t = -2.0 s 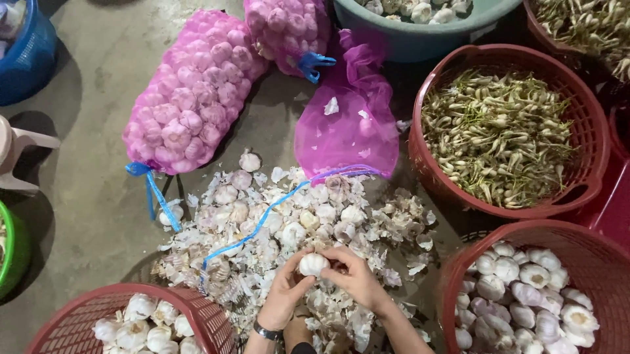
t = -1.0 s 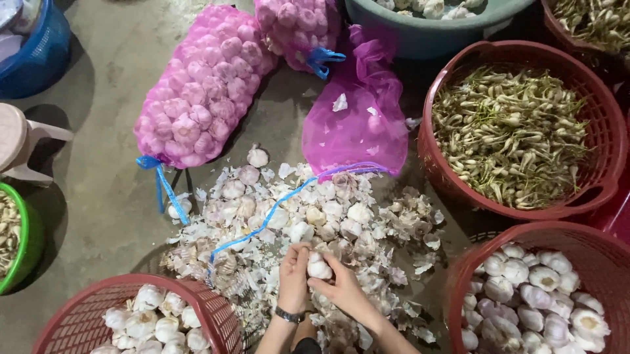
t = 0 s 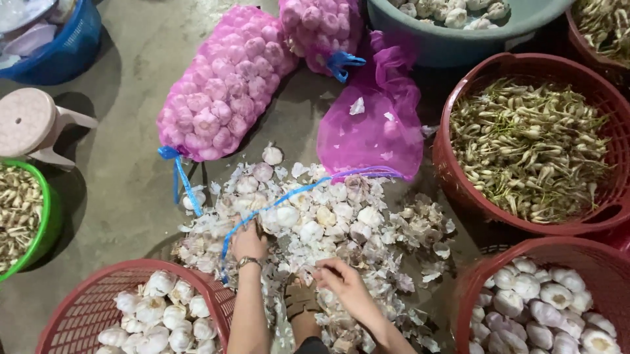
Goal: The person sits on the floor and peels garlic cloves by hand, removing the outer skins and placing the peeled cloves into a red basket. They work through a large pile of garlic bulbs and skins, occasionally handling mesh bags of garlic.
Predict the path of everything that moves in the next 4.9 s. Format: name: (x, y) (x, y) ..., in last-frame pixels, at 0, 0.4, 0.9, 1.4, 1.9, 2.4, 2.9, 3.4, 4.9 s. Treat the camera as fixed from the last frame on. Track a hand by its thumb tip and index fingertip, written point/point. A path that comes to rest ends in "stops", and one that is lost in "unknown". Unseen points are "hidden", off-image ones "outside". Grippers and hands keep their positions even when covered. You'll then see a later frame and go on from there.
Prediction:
white garlic bulb: hidden (305, 259) (326, 261) (333, 274) (315, 264) (314, 265) (315, 267) (308, 272) (326, 255)
left hand: (261, 236)/(253, 221) (291, 244)/(302, 245) (318, 270)/(314, 251) (334, 297)/(334, 257) (296, 253)/(316, 254) (295, 250)/(320, 255) (304, 254)/(319, 254) (296, 254)/(312, 251) (320, 269)/(321, 239)
right hand: (322, 274)/(317, 262) (317, 275)/(321, 251) (342, 248)/(327, 244) (347, 252)/(340, 268) (316, 277)/(325, 247) (337, 266)/(336, 253) (329, 277)/(327, 277) (326, 272)/(326, 273) (331, 271)/(329, 237)

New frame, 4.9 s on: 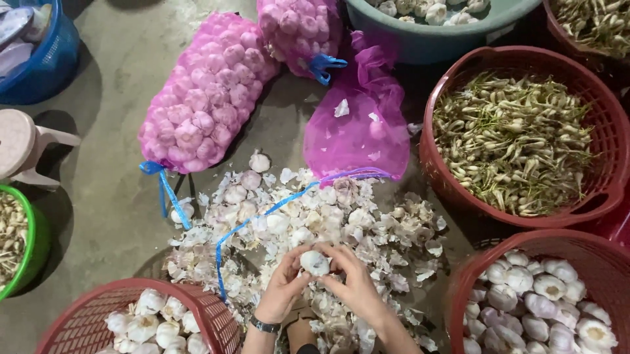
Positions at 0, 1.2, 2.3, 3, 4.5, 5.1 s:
white garlic bulb: hidden hidden (309, 261) (290, 282) hidden hidden
white garlic bulb: hidden hidden hidden hidden (318, 258) (328, 269)
left hand: (310, 277)/(309, 247) (235, 211)/(245, 221) (294, 256)/(310, 239) (284, 266)/(297, 247) (299, 240)/(309, 239) (320, 271)/(328, 245)
right hand: (320, 279)/(316, 245) (351, 246)/(346, 240) (319, 275)/(324, 266) (317, 275)/(315, 260) (315, 274)/(318, 244) (335, 253)/(330, 246)

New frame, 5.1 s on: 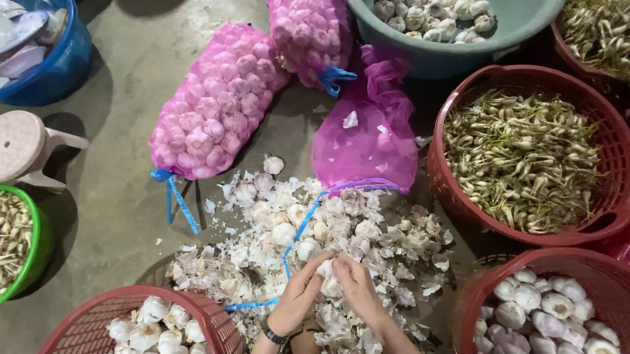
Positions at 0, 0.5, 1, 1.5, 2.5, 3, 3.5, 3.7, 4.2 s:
white garlic bulb: (330, 278) (331, 283) (327, 279) (331, 290) (325, 276) (362, 278) hidden hidden hidden
white garlic bulb: (283, 233) (283, 233) (283, 233) (283, 233) (283, 233) (283, 233) (284, 232) (298, 258) (323, 275)
left hand: (321, 280)/(331, 254) (322, 289)/(330, 262) (338, 290)/(330, 264) (323, 286)/(326, 281) (326, 297)/(318, 253) (353, 297)/(355, 253) (288, 248)/(292, 225) (312, 267)/(301, 241) (310, 283)/(315, 263)
right hand: (337, 262)/(332, 255) (341, 259)/(328, 273) (330, 267)/(335, 254) (331, 266)/(333, 257) (334, 269)/(328, 259) (347, 264)/(343, 256) (343, 264)/(340, 253) (329, 266)/(325, 253) (334, 280)/(320, 259)

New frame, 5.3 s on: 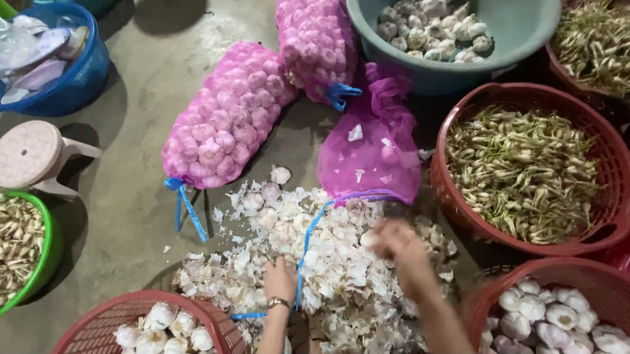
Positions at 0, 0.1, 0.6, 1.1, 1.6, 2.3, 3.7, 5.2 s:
blue drawstring of the empty mesh bag: (304, 252) (304, 252) (332, 244) (325, 247) (340, 236) (343, 243) stops
left hand: (296, 271)/(285, 261) (297, 264)/(289, 257) (299, 267)/(303, 262) (321, 285)/(314, 258) (320, 287)/(316, 257) (302, 274)/(319, 261) (290, 231)/(285, 235) (327, 286)/(328, 262)
right hand: (385, 231)/(376, 220) (354, 269)/(349, 261) (339, 270)/(329, 259) (328, 276)/(326, 264) (351, 260)/(352, 247) (355, 271)/(360, 251) (339, 264)/(332, 252) (339, 268)/(330, 264)

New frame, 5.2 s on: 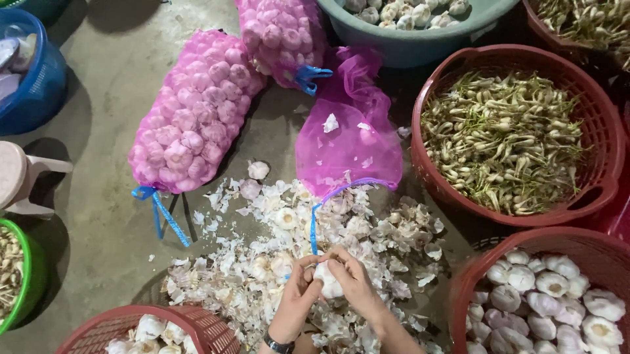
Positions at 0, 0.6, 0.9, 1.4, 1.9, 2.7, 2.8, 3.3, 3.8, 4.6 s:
white garlic bulb: (330, 279) (323, 281) (328, 282) (315, 271) (311, 272) hidden hidden hidden hidden hidden
white garlic bulb: (286, 218) (286, 218) (286, 218) (286, 218) (286, 218) (279, 214) (278, 214) (314, 277) (323, 281) (321, 268)
left hand: (320, 284)/(319, 259) (321, 296)/(317, 257) (319, 291)/(318, 260) (299, 272)/(305, 259) (305, 270)/(303, 261) (294, 224)/(298, 211) (290, 229)/(290, 217) (299, 263)/(315, 243) (332, 298)/(321, 255) (310, 273)/(307, 250)
right hand: (330, 265)/(320, 262) (342, 250)/(334, 246) (332, 254)/(328, 252) (332, 261)/(332, 248) (321, 280)/(313, 252) (360, 251)/(359, 235) (353, 251)/(350, 239) (320, 263)/(315, 258) (336, 256)/(326, 253) (325, 265)/(334, 245)

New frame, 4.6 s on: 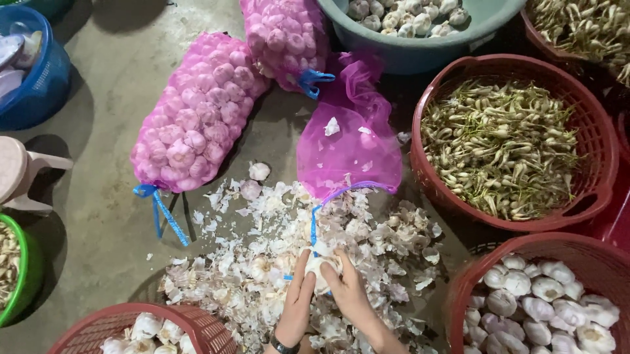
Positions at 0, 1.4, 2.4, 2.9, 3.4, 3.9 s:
white garlic bulb: hidden (303, 281) (320, 279) (305, 273) (305, 279) (315, 286)
left hand: (310, 275)/(308, 252) (288, 258)/(317, 270) (305, 276)/(321, 278) (312, 278)/(308, 249) (304, 280)/(298, 249) (317, 306)/(289, 251)
right hand: (325, 267)/(334, 248) (312, 284)/(304, 260) (336, 263)/(323, 258) (331, 266)/(328, 278) (327, 270)/(320, 274) (319, 271)/(317, 271)

